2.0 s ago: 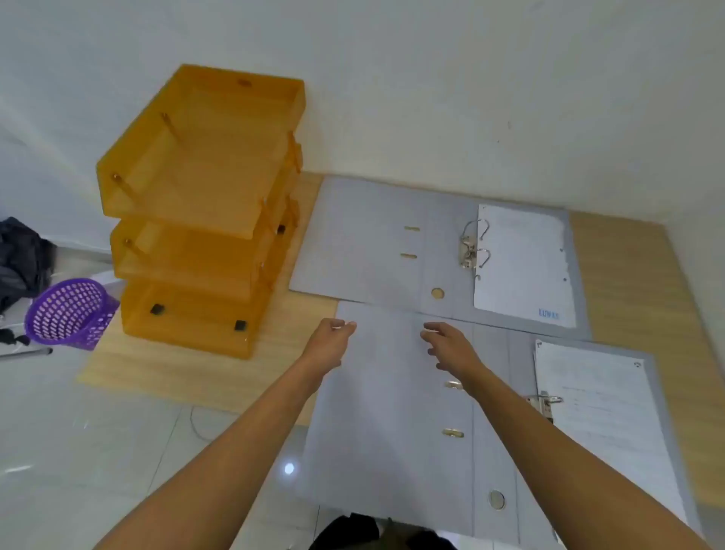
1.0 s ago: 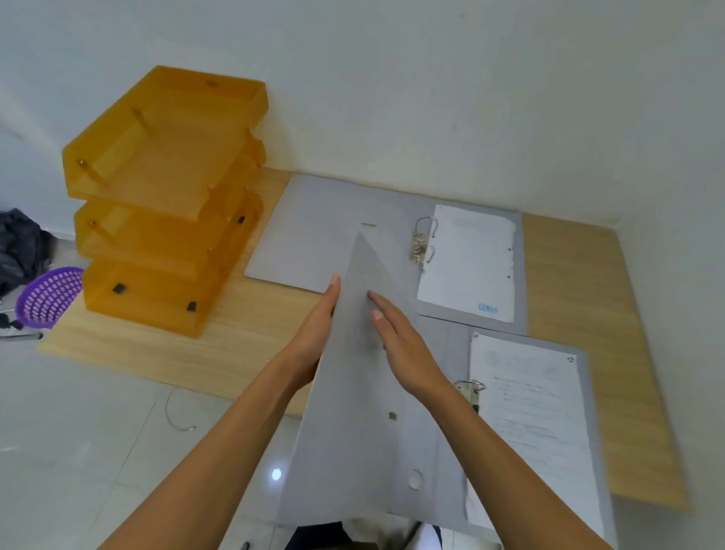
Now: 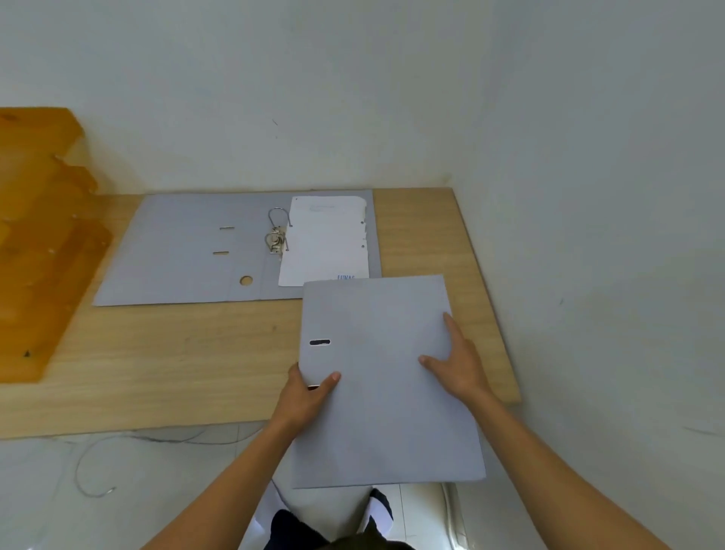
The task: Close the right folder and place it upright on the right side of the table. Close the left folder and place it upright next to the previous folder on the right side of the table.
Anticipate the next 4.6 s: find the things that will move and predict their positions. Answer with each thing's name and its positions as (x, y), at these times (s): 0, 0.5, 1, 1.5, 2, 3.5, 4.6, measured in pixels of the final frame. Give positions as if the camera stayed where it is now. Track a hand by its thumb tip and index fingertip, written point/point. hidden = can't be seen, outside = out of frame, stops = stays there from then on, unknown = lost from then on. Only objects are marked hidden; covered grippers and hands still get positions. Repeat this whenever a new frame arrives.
grey lever arch folder: (385, 380) (385, 385) (390, 381) (397, 286) (448, 207) (502, 152) (403, 173)
left hand: (338, 372)/(308, 359) (345, 388)/(318, 366) (332, 346)/(344, 362) (407, 278)/(403, 257) (438, 265)/(427, 189) (488, 203)/(469, 173) (179, 287)/(174, 297)
right hand: (420, 357)/(447, 316) (415, 385)/(431, 354) (392, 359)/(403, 342) (420, 247)/(421, 234) (449, 253)/(463, 220) (509, 217)/(512, 191) (262, 280)/(262, 265)

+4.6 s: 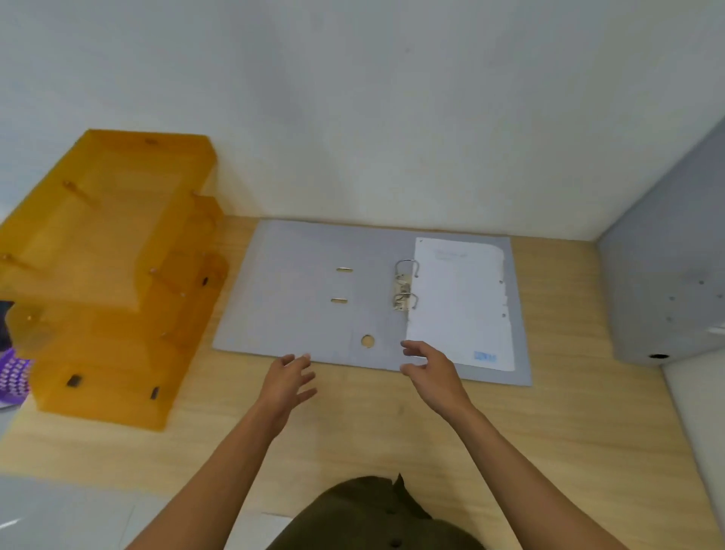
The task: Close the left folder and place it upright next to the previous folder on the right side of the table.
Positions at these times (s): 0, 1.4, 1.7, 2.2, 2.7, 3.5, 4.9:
grey lever arch folder: (376, 297) (387, 290) (422, 286) (437, 282) (464, 315) (478, 321) (609, 296)
left hand: (309, 358)/(297, 358) (249, 282)/(269, 277) (320, 268)/(353, 255) (411, 312)/(389, 296) (444, 350)/(399, 334) (452, 312)/(457, 335) (649, 392)/(611, 310)
right hand: (403, 365)/(400, 341) (310, 309)/(317, 291) (353, 244)/(348, 233) (467, 297)/(460, 271) (530, 372)/(554, 346) (525, 349)/(529, 335) (653, 381)/(656, 334)

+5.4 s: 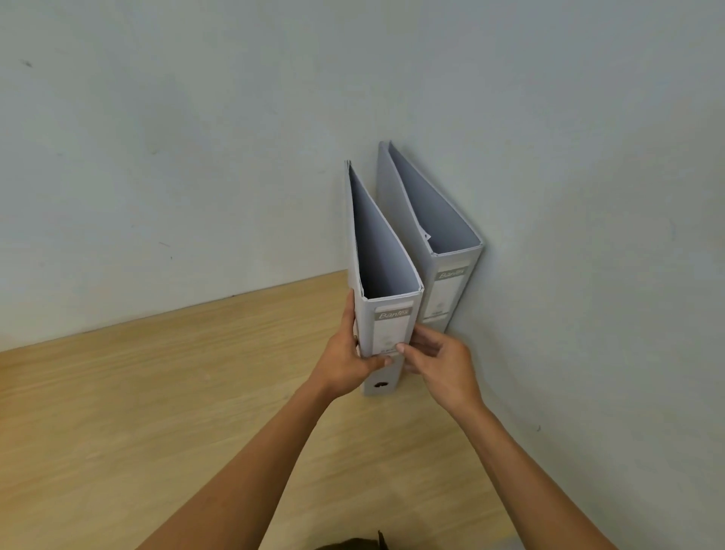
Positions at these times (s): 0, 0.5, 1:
grey lever arch folder: (383, 286) (391, 264) (389, 261)
left hand: (391, 361)/(358, 298) (399, 335)/(363, 276) (383, 346)/(363, 298)
right hand: (399, 348)/(401, 320) (410, 318)/(420, 321) (407, 314)/(419, 322)

